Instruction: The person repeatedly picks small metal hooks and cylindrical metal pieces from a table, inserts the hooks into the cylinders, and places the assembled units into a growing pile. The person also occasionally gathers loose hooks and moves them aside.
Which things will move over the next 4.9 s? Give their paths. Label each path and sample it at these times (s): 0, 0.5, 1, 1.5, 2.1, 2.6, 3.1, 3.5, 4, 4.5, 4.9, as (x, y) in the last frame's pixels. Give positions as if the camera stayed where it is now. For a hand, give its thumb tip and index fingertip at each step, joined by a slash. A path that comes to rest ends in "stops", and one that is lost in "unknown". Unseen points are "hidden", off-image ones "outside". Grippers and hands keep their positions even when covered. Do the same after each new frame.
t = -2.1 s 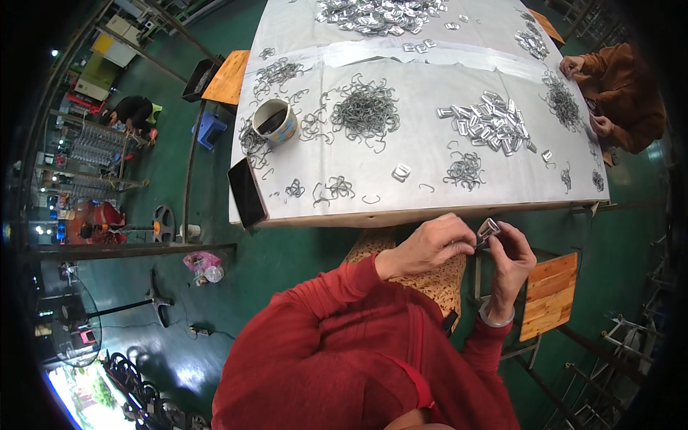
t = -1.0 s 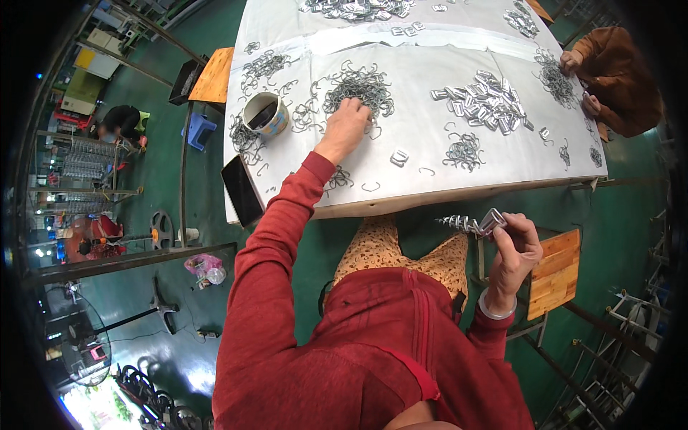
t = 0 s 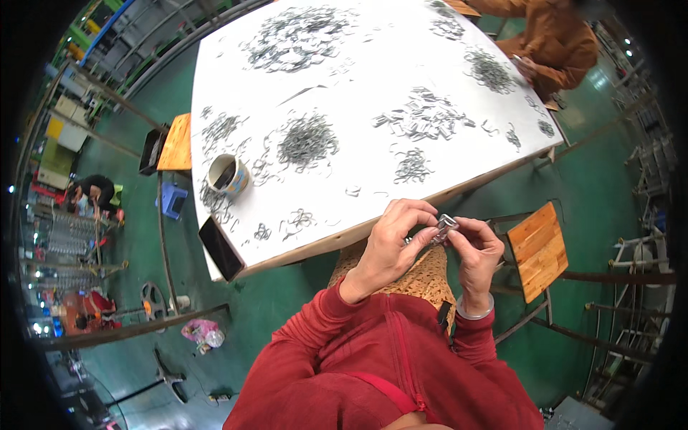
chain of linked metal pieces and hooks: (440, 230) (424, 223) (431, 232) (441, 214) (426, 223) (428, 215) (422, 237) (429, 247) (423, 232) (436, 227) (442, 218)
left hand: (432, 233)/(431, 224) (422, 228)/(429, 222) (424, 239)/(431, 232) (430, 230)/(433, 222) (354, 169)/(351, 162) (306, 120)/(304, 119) (335, 137)/(342, 136) (306, 201)/(304, 190) (305, 157)/(302, 153) (282, 112)/(283, 114) (320, 117)/(323, 112)
right hand: (451, 231)/(456, 218) (472, 167)/(467, 162) (459, 132)/(460, 123) (446, 208)/(448, 191) (450, 222)/(459, 213) (446, 222)/(455, 213) (449, 235)/(458, 226) (456, 246)/(467, 237) (459, 232)/(469, 224) (464, 234)/(473, 226) (460, 214)/(465, 206)

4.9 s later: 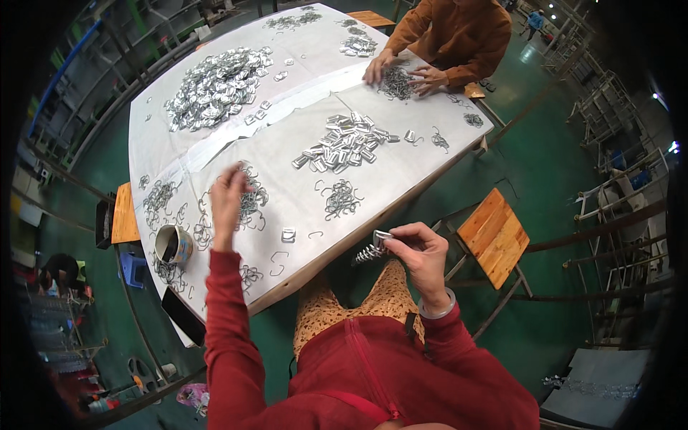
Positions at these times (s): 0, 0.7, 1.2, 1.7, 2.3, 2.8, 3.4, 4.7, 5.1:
chain of linked metal pieces and hooks: (372, 249) (368, 257) (382, 250) (380, 256) (383, 240) (354, 271) stops
left hand: (242, 175)/(244, 169) (377, 239)/(372, 229) (379, 256)/(376, 252) (376, 263)/(376, 258) (380, 257)/(377, 247) (356, 278)/(347, 261) (254, 202)/(255, 200) (248, 212)/(237, 188) (230, 194)/(227, 179)
right hand: (389, 240)/(392, 232) (392, 230)/(392, 221) (397, 182)/(391, 182) (372, 164)/(375, 158) (391, 236)/(392, 217) (384, 263)/(384, 249) (383, 259)/(377, 247) (395, 264)/(392, 253) (396, 265)/(393, 253)

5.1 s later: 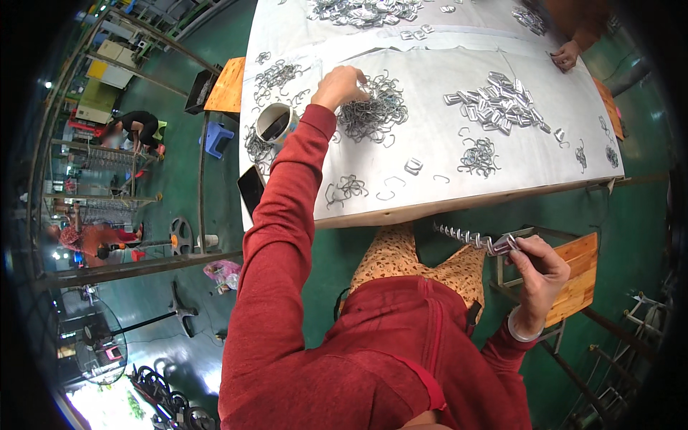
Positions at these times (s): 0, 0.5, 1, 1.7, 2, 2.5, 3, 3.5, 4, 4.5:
chain of linked metal pieces and hooks: (477, 239) (485, 246) (479, 240) (503, 242) (519, 261) (527, 288) (486, 251) (507, 261) (484, 251) (469, 243)
small wire hook: hidden hidden (394, 93) (527, 215) hidden hidden hidden hidden hidden hidden
left hand: (362, 99)/(363, 83) (382, 95)/(374, 88) (397, 93)/(395, 96) (517, 229)/(515, 218) (573, 254)/(572, 249) (616, 289)/(624, 275) (539, 293)/(552, 291) (495, 265)/(502, 261) (477, 244)/(481, 244) (467, 235)/(471, 233)
right hand: (511, 254)/(517, 242) (519, 259)/(525, 246) (515, 245)/(518, 233) (530, 239)/(533, 227) (565, 251)/(575, 237) (617, 279)/(636, 261) (529, 141)/(528, 140) (518, 137)/(523, 131) (519, 171)/(520, 162) (525, 117)/(524, 113)

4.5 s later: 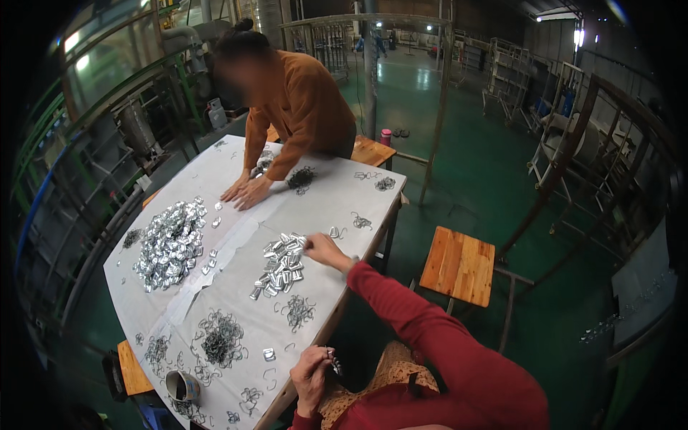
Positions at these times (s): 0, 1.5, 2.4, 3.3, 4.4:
chain of linked metal pieces and hooks: (334, 362) (335, 347) (330, 354) (351, 328) (560, 328)
left hand: (329, 360)/(328, 357) (298, 345)/(292, 339) (212, 312)/(213, 311) (353, 334)/(345, 328) (378, 308)/(382, 306)
right hand: (306, 251)/(305, 247) (352, 330)/(346, 315) (352, 339)/(345, 328) (359, 330)/(353, 319) unknown

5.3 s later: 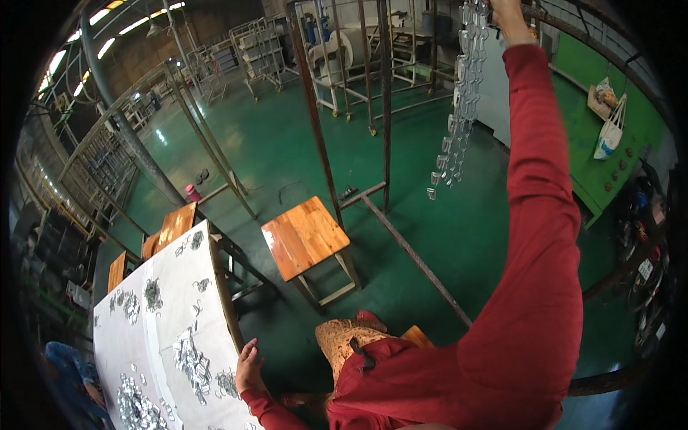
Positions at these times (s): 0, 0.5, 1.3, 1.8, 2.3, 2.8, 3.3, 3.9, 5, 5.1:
chain of linked metal pieces and hooks: (454, 113) hidden hidden hidden hidden hidden hidden hidden (443, 162) (443, 162)
shiny metal piece: hidden hidden hidden hidden (197, 393) (234, 359) (238, 365) (247, 337) (408, 236) (420, 234)
left hand: (255, 348)/(256, 341) (254, 350)/(255, 341) (330, 374)/(321, 380) (312, 410)/(311, 416) outside outside (205, 394)/(208, 390) (250, 346)/(248, 345) (408, 246)/(407, 241) (415, 239)/(413, 234)

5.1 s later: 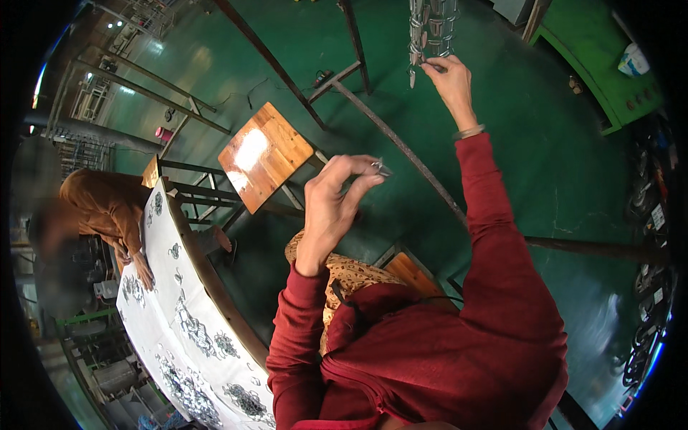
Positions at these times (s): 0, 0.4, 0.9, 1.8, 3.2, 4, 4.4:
second chain of linked metal pieces: (442, 30) (442, 49) (444, 60) hidden hidden hidden hidden
shiny metal piece: (382, 169) (437, 128) (442, 120) hidden hidden hidden hidden
shiny metal piece: hidden hidden hidden hidden (203, 316) (212, 326) (227, 324)
small wire hook: hidden hidden hidden hidden (228, 374) (298, 409) hidden
left hand: (374, 177)/(371, 170) (433, 126)/(428, 123) (445, 124)/(436, 118) (240, 398)/(242, 398) (233, 377)/(234, 373) (297, 411)/(298, 412) (282, 420)/(283, 420)
right hand: (423, 65)/(428, 62) (438, 102)/(441, 98) (451, 106)/(450, 102) (254, 273)/(249, 265) (210, 319)/(200, 316) (212, 331)/(201, 323) (226, 324)/(217, 323)

